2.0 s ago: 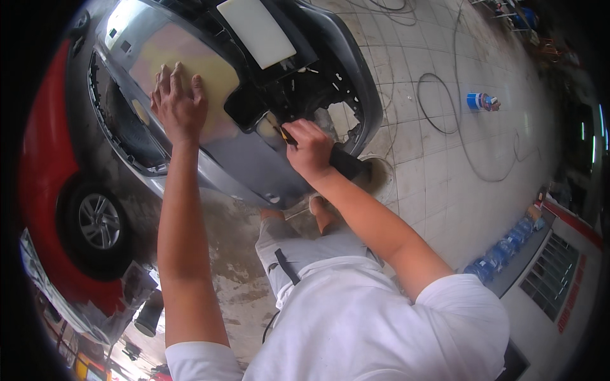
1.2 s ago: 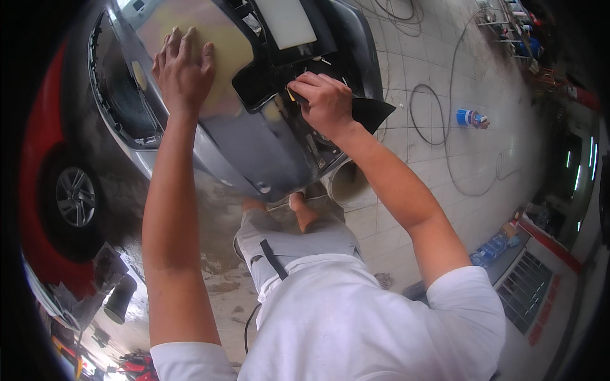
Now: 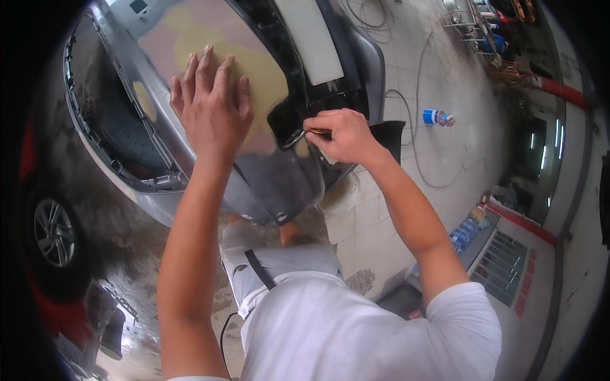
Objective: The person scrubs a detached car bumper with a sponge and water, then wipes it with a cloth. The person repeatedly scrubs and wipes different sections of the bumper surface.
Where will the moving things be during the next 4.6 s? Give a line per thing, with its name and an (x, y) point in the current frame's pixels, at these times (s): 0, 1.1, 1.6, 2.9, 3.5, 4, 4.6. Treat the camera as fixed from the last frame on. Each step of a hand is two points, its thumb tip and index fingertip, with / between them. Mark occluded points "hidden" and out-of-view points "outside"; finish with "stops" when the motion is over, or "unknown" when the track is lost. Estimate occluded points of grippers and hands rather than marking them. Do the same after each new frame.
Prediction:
black sandpaper sheet with small sanding block: (376, 137) (326, 179) (325, 176) (328, 188) (314, 172) (325, 199) (315, 190)
left hand: (240, 78)/(232, 58) (238, 78)/(234, 56) (235, 76)/(230, 54) (227, 72)/(223, 52) (221, 70)/(215, 50) (226, 72)/(214, 53) (223, 57)/(211, 41)
right hand: (311, 135)/(308, 127) (305, 122)/(308, 126) (297, 125)/(302, 127) (318, 161)/(318, 140) (274, 150)/(292, 125) (296, 172)/(312, 159) (293, 150)/(304, 142)

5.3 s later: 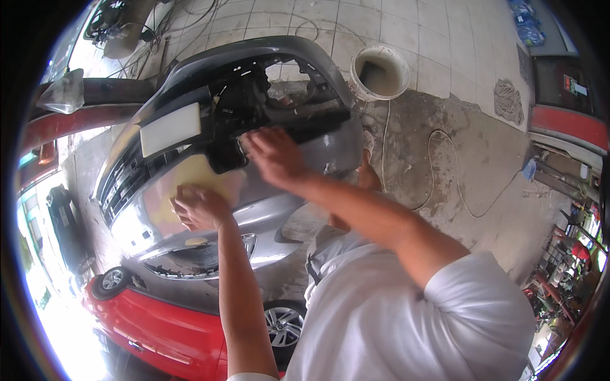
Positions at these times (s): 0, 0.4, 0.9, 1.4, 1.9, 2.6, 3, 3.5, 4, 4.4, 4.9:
black sandpaper sheet with small sanding block: (309, 126) (304, 121) (299, 143) (306, 160) (404, 92) (395, 99) (384, 91) (296, 128) (279, 107) (430, 50) (471, 96)
left hand: (189, 185)/(178, 188) (190, 183)/(180, 185) (195, 179)/(183, 179) (210, 167)/(187, 174) (211, 165)/(180, 172) (170, 233)/(153, 225) (204, 226)/(187, 226) (264, 152)/(232, 165) (201, 166)/(178, 185) (177, 175)/(160, 179) (186, 143)/(167, 149)
right hand: (254, 153)/(245, 136) (256, 153)/(250, 137) (243, 155)/(237, 136) (254, 170)/(250, 160) (401, 59)/(395, 58) (369, 104)/(371, 104) (368, 82)/(364, 90) (234, 157)/(228, 153) (214, 104)/(210, 97) (412, 25)/(409, 20) (463, 66)/(463, 60)

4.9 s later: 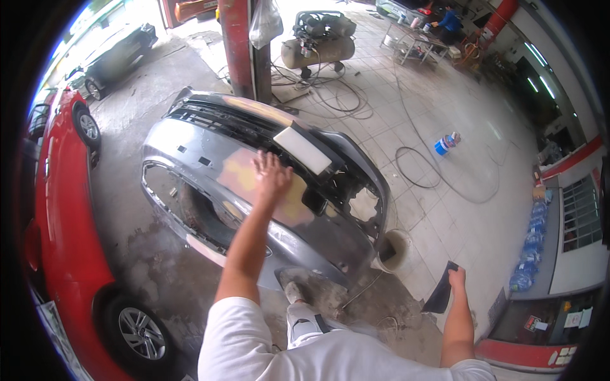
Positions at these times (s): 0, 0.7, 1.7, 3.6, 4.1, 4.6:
black sandpaper sheet with small sanding block: (440, 291) (441, 261) (378, 326) hidden hidden hidden
left hand: (290, 168)/(273, 154) (322, 207)/(303, 200) outside outside outside outside
right hand: (449, 271)/(452, 267) (445, 243)/(446, 240) (364, 329)/(356, 327) outside outside outside

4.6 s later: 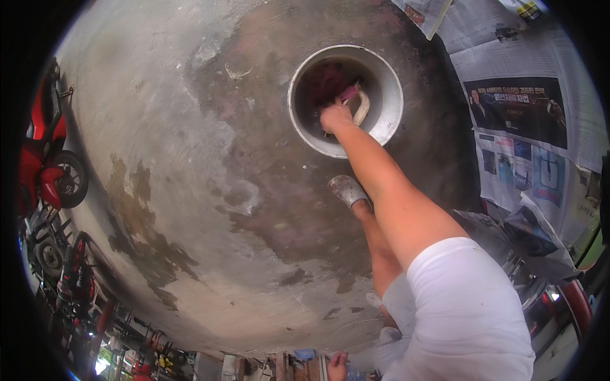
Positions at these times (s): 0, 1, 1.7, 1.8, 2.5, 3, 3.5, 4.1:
pink cloth: (335, 92) (453, 288) outside outside outside (505, 342) (502, 330) (516, 328)
left hand: (342, 354)/(340, 350) (438, 249)/(414, 195) outside/(435, 378) outside outside (505, 345)/(507, 338) (503, 326)/(505, 326) (530, 295)/(529, 291)
right hand: (325, 123)/(322, 113) (486, 262)/(461, 231) (423, 380)/(430, 376) outside/(422, 380) (411, 373)/(410, 372) (506, 338)/(505, 335) (498, 325)/(501, 322) (515, 321)/(514, 324)

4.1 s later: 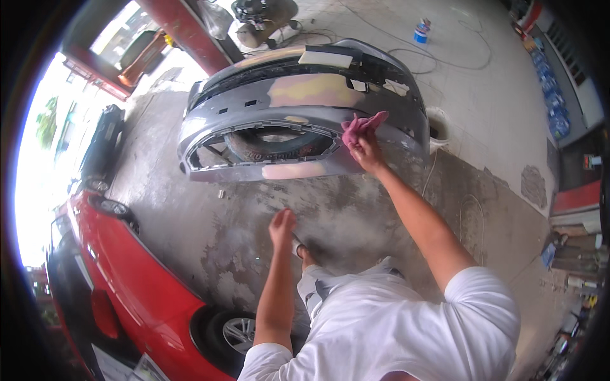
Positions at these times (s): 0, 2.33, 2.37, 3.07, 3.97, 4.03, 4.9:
pink cloth: (360, 129) (420, 133) (416, 133) (339, 105) (242, 119) (259, 114) (366, 104)
left hand: (286, 212)/(286, 209) (213, 151)/(205, 150) (214, 151)/(207, 149) (202, 182)/(201, 180) (199, 165)/(201, 165) (201, 163)/(202, 162) (252, 107)/(236, 104)
right hand: (352, 142)/(358, 124) (413, 134)/(414, 135) (413, 130)/(414, 132) (347, 104)/(351, 101) (230, 130)/(235, 117) (252, 122)/(257, 109) (367, 107)/(373, 98)

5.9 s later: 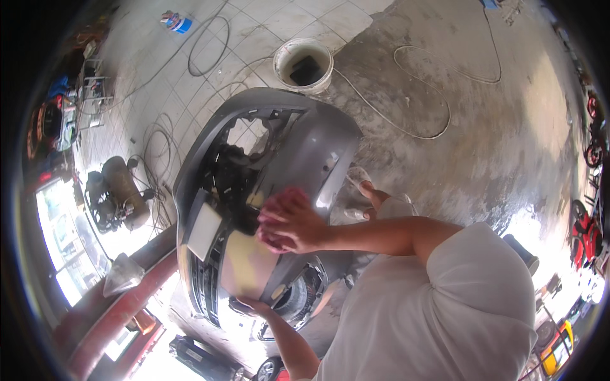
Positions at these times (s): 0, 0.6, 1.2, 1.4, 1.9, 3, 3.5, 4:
pink cloth: (280, 215) (307, 158) (201, 156) (185, 188) (186, 251) (194, 290) (186, 216) (219, 132)
white rectangular sponge with black sandpaper backing: (204, 231) (204, 231) (199, 251) (226, 310) (228, 307) (228, 296) (232, 295) (233, 304)
left hand: (237, 297)/(230, 299) (225, 262)/(203, 258) (215, 272)/(186, 255) (245, 311)/(221, 316) (242, 304)/(233, 317) (242, 304)/(232, 315) (242, 301)/(232, 315) (251, 300)/(235, 311)
right hand: (281, 238)/(267, 226) (302, 164)/(299, 148) (208, 159)/(189, 152) (192, 192)/(173, 189) (193, 263)/(181, 253) (197, 291)/(186, 283) (191, 216)/(182, 209) (220, 126)/(205, 123)

